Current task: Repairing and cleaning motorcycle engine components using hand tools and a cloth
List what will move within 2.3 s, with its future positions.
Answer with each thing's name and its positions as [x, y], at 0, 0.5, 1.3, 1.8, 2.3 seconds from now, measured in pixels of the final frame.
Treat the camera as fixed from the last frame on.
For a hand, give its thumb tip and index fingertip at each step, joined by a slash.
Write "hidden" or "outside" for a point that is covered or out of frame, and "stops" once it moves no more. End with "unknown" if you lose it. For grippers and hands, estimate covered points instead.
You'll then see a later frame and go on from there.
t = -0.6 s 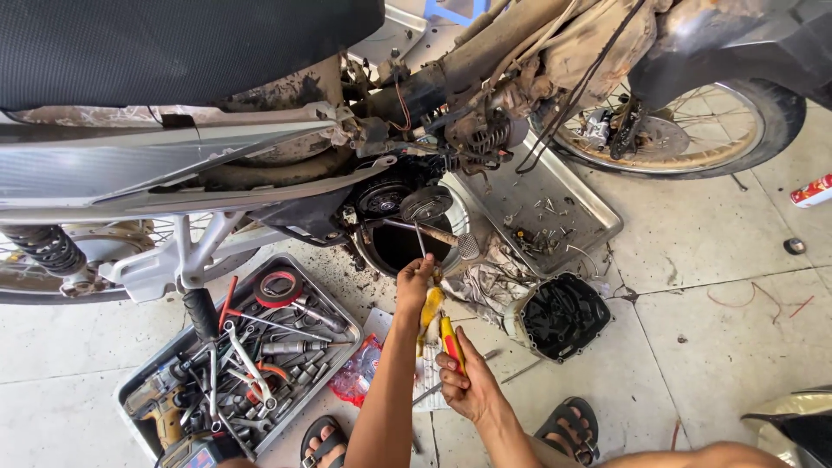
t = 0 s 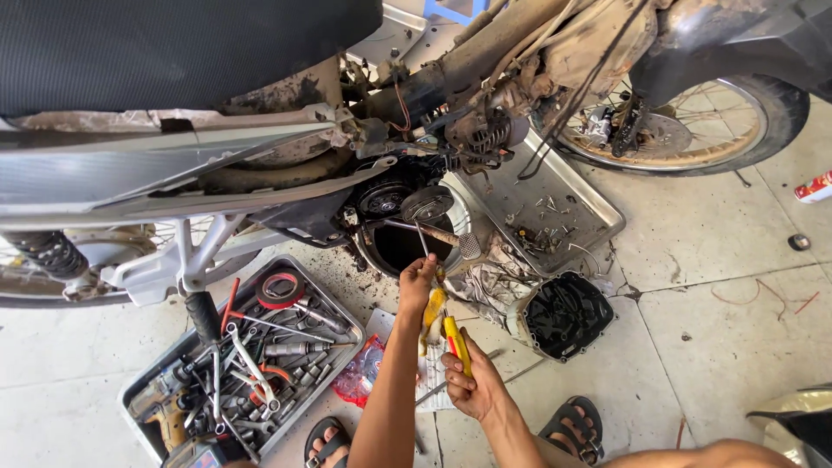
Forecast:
right hand: [467, 330]/[453, 333] [465, 329]/[451, 335] [456, 334]/[454, 321] [458, 333]/[458, 318] [460, 333]/[460, 316]

